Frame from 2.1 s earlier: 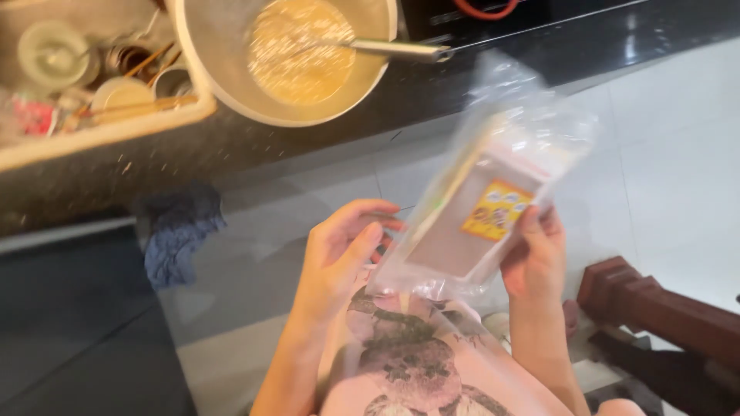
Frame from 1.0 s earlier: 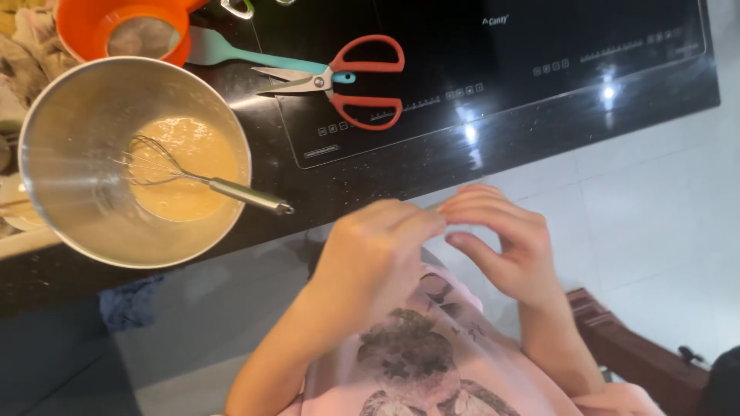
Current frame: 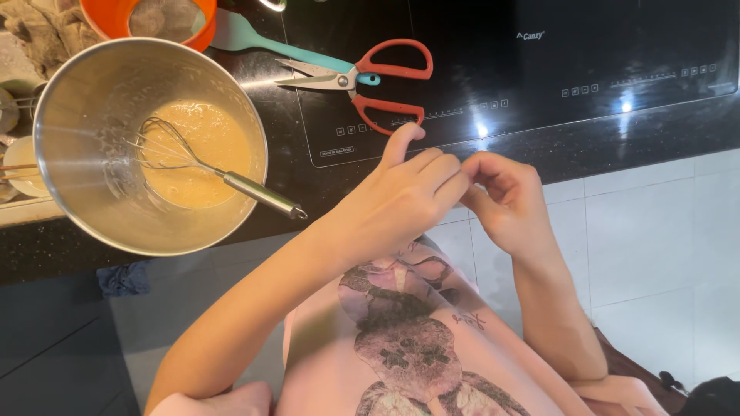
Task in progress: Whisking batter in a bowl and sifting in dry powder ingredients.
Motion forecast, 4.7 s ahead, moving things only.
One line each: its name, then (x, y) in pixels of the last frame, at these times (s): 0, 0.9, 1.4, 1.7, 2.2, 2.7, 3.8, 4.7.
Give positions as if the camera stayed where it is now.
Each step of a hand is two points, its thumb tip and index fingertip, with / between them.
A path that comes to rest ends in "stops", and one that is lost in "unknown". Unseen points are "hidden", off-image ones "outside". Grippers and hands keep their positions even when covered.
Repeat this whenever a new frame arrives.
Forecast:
clear plastic bag with yellow label: (454, 195) (421, 201) (455, 209) (451, 199) (476, 195) (483, 183) (441, 180) (454, 183)
left hand: (435, 199)/(459, 176) (368, 217)/(376, 211) (419, 239)/(432, 209) (419, 289)/(443, 257) (359, 282)/(399, 268) (329, 232)/(342, 218) (422, 195)/(428, 193) (418, 229)/(395, 206)
right hand: (454, 188)/(457, 189) (499, 182)/(502, 187) (502, 192)/(503, 200) (488, 183)/(495, 189) (572, 153)/(576, 165) (580, 172)/(580, 181) (518, 200)/(518, 200) (483, 205)/(486, 173)

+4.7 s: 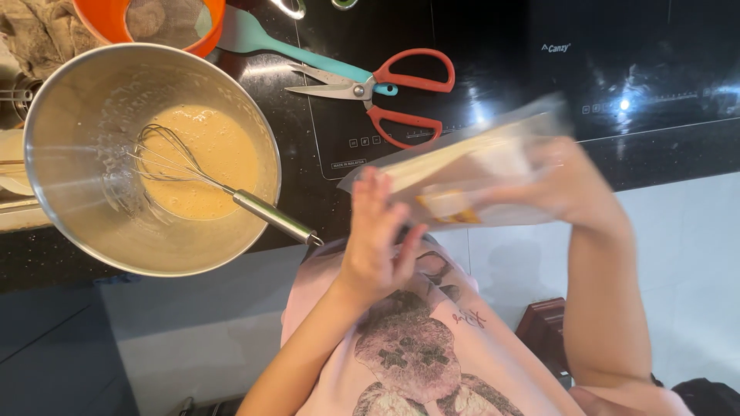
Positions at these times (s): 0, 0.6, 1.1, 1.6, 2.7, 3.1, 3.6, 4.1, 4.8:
clear plastic bag with yellow label: (457, 179) (470, 183) (430, 157) (392, 151) (390, 182) (392, 152) (333, 143) stops
large pouch of white powder: (462, 156) (510, 152) (525, 136) (577, 117) (514, 151) (499, 155) (416, 167) (409, 164) (415, 165)
sachet of brown powder: (486, 191) (528, 179) (532, 140) (587, 116) (523, 151) (508, 157) (413, 157) (448, 115) (468, 137)
left hand: (420, 226)/(400, 204) (389, 185)/(400, 187) (364, 160)/(372, 160) (341, 163)/(337, 154) (336, 163)/(328, 155) (333, 141)/(324, 131) (321, 159)/(306, 139) (389, 193)/(367, 167) (382, 189)/(386, 172)
right hand: (484, 201)/(487, 169) (558, 189)/(557, 153) (567, 147)/(558, 130) (617, 135)/(612, 110) (555, 169)/(545, 153) (542, 173)/(532, 154) (449, 174)/(443, 168) (473, 146)/(452, 149) (490, 156)/(483, 156)

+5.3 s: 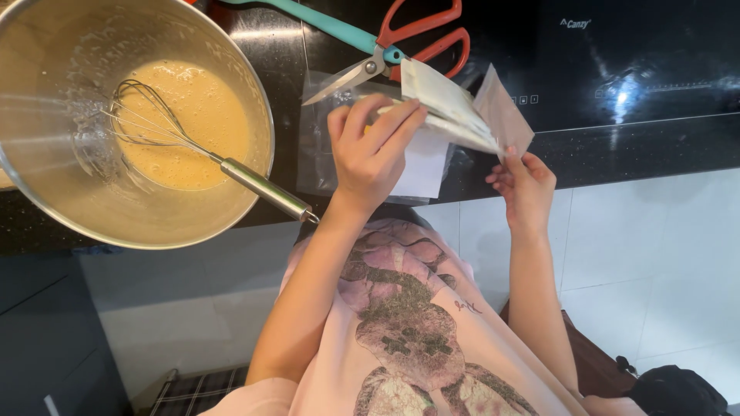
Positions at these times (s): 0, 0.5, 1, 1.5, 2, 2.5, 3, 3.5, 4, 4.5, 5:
large pouch of white powder: (442, 125) (473, 114) (485, 103) (394, 197) (281, 225) (237, 255) (204, 289) (188, 286) (128, 244) (156, 276) (149, 285)
sachet of brown powder: (504, 113) (521, 116) (412, 179) (209, 296) stops
small white sachet: (437, 92) (69, 316) stops
left hand: (401, 125)/(418, 107) (395, 116)/(402, 104) (383, 147)/(386, 138) (329, 205)/(329, 191) (221, 257)/(217, 258) (187, 292)/(186, 296) (157, 313)/(162, 310) (133, 321)/(132, 314) (78, 314)/(64, 275) (141, 369)/(144, 331) (131, 383)/(134, 346)
right hand: (511, 148)/(503, 154) (506, 159)/(503, 179) (521, 148)/(511, 142) (445, 189)/(441, 170) (344, 201)/(339, 189) (294, 180)/(300, 187) (224, 208)/(231, 211) (215, 203)/(225, 205) (209, 256)/(183, 219) (236, 285)/(220, 257) (238, 285)/(218, 268)

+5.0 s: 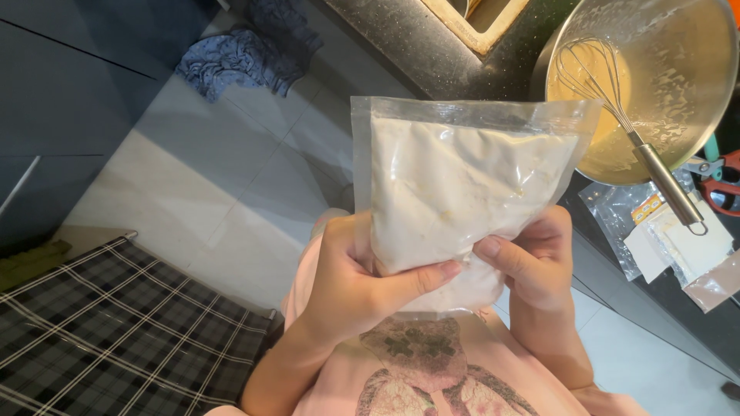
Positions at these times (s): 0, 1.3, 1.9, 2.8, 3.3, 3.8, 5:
large pouch of white powder: (453, 199) (418, 205) (416, 163) (415, 211) (436, 204) (414, 188) (437, 199)
left hand: (451, 271)/(448, 242) (393, 168)/(391, 164) (462, 270)/(397, 120) (374, 251)/(437, 205) (411, 247)/(443, 168) (403, 173)/(395, 168) (432, 202)/(446, 181)
right hand: (490, 250)/(480, 225) (459, 193)/(474, 201) (431, 184)/(441, 168) (476, 170)/(484, 175) (462, 183)/(461, 175) (450, 191)/(454, 190) (432, 209)/(442, 196)

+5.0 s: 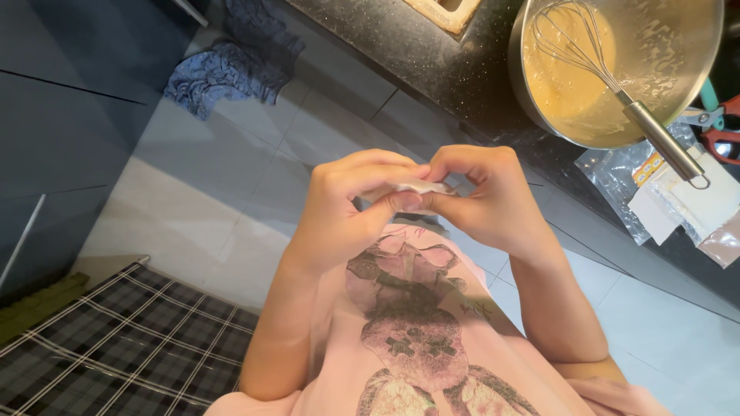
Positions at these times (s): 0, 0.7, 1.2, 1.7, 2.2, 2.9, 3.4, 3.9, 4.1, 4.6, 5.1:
large pouch of white powder: (416, 190) (428, 190) (423, 192) (428, 178) (431, 185) (431, 186) (439, 183) (434, 183) (422, 152) (423, 158) (443, 180)
left hand: (410, 194)/(421, 171) (404, 177)/(409, 174) (407, 170)/(408, 164) (401, 177)/(398, 167) (405, 176)/(405, 182) (411, 172)/(414, 181) (412, 177)/(418, 179) (396, 165)/(400, 172) (378, 142)/(372, 148) (405, 146)/(349, 92) (411, 205)/(432, 196)
right hand: (414, 199)/(422, 185) (462, 188)/(463, 183) (466, 190)/(470, 186) (465, 161)/(469, 158) (470, 163)/(472, 155) (446, 186)/(457, 182) (457, 176)/(468, 172) (480, 168)/(491, 167) (451, 201)/(457, 147) (443, 205)/(451, 194) (431, 221)/(444, 206)

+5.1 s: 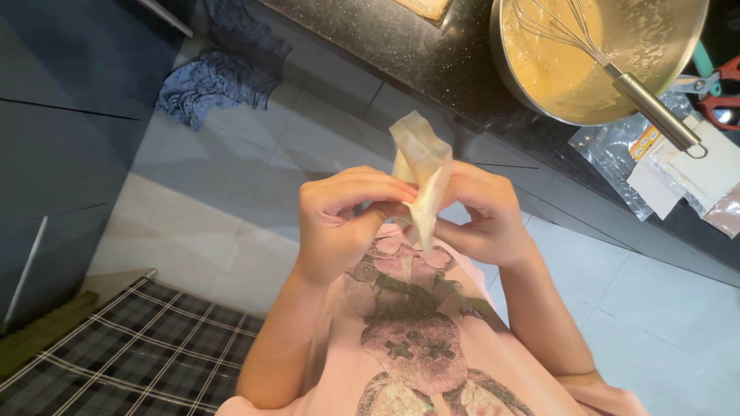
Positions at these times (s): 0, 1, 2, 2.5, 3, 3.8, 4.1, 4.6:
large pouch of white powder: (423, 176) (420, 203) (410, 175) (408, 190) (408, 183) (413, 184) (405, 181) (406, 175)
left hand: (393, 205)/(410, 195) (398, 223)/(385, 213) (354, 189)/(348, 186) (362, 183)/(360, 193) (370, 191)/(369, 180) (361, 165)/(359, 170) (348, 164)/(345, 176) (356, 159)/(349, 161)
right hand: (418, 218)/(427, 203) (452, 200)/(458, 196) (493, 157)/(497, 164) (462, 194)/(479, 180) (462, 177)/(450, 176) (483, 170)/(464, 168) (487, 206)/(485, 181) (494, 196)/(496, 201)

